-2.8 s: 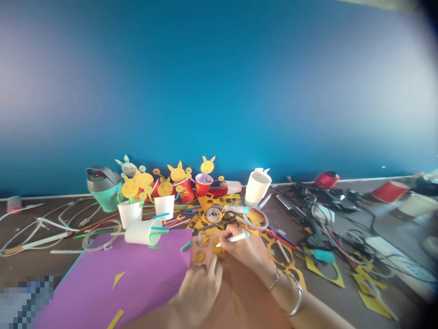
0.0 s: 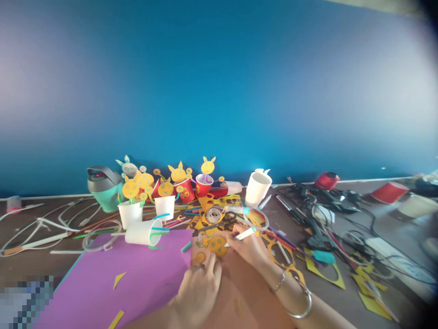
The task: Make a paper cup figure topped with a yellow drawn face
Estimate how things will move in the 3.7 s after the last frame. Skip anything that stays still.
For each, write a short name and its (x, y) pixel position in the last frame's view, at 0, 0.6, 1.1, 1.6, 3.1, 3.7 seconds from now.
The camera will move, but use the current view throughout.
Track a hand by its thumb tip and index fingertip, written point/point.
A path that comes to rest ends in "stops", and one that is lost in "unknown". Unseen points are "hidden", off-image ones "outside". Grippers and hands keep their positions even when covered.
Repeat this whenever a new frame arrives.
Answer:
white marker with teal end: (242, 235) (243, 234) (243, 234) (243, 235) (236, 242) (236, 241)
right hand: (230, 234)/(236, 244) (234, 234)/(236, 243) (233, 237)/(234, 243) (232, 236)/(236, 243) (222, 241)/(229, 245) (222, 242)/(229, 246)

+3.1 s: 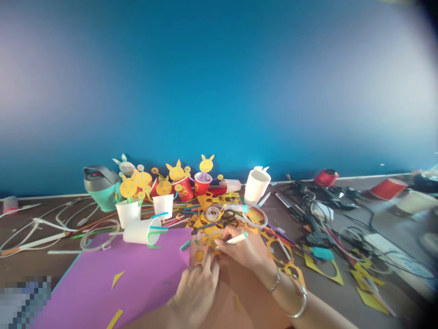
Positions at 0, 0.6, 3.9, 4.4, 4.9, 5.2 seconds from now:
white marker with teal end: (235, 239) (235, 239) hidden (229, 261) (240, 241) (239, 235)
small yellow paper circle: (198, 256) (198, 256) (198, 257) (207, 256) (217, 255) (217, 256)
left hand: (204, 274)/(215, 257) (203, 274)/(216, 257) (197, 255)/(200, 248) (202, 254)/(207, 253) (215, 275)/(224, 264) (210, 264)/(214, 266)

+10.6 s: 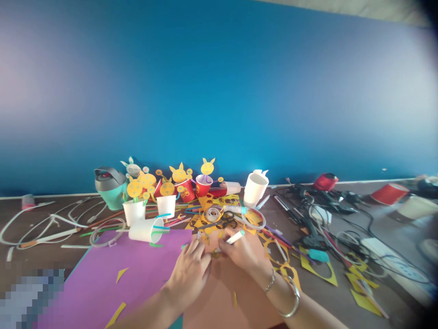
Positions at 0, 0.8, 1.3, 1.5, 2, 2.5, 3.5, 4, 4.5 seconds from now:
white marker with teal end: (234, 238) (233, 239) (226, 247) (224, 247) (232, 245) (236, 238) (235, 240) (235, 240) (239, 238)
left hand: (206, 261)/(210, 264) (206, 261)/(210, 264) (205, 260)/(211, 259) (205, 263)/(213, 259) (203, 259)/(213, 249) (205, 259)/(217, 250) (204, 259)/(211, 258) stops
right hand: (223, 240)/(225, 245) (224, 239)/(225, 244) (218, 237)/(209, 234) (217, 240)/(210, 236) (225, 239)/(215, 240) (229, 228)/(223, 237) (226, 236)/(229, 242) (225, 238)/(226, 245) (230, 238)/(231, 243)

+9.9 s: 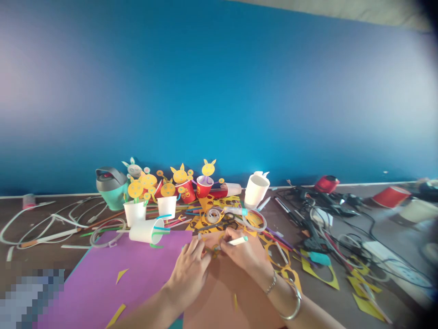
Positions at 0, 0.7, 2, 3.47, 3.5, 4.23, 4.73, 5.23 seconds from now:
white marker with teal end: (237, 241) (242, 239) (231, 246) (238, 240) (238, 240) (232, 245) (220, 256) hidden
left hand: (203, 263)/(210, 261) (202, 263)/(212, 256) (205, 257)/(213, 252) (204, 254)/(211, 254) (203, 253)/(210, 254) (205, 247)/(208, 241) (202, 252)/(210, 249) (190, 241)/(200, 235)
right hand: (226, 240)/(230, 244) (232, 227)/(225, 231) (225, 241)/(218, 230) (224, 239)/(221, 229) (224, 240)/(221, 229) (227, 240)/(217, 230) (225, 249)/(216, 245) unknown

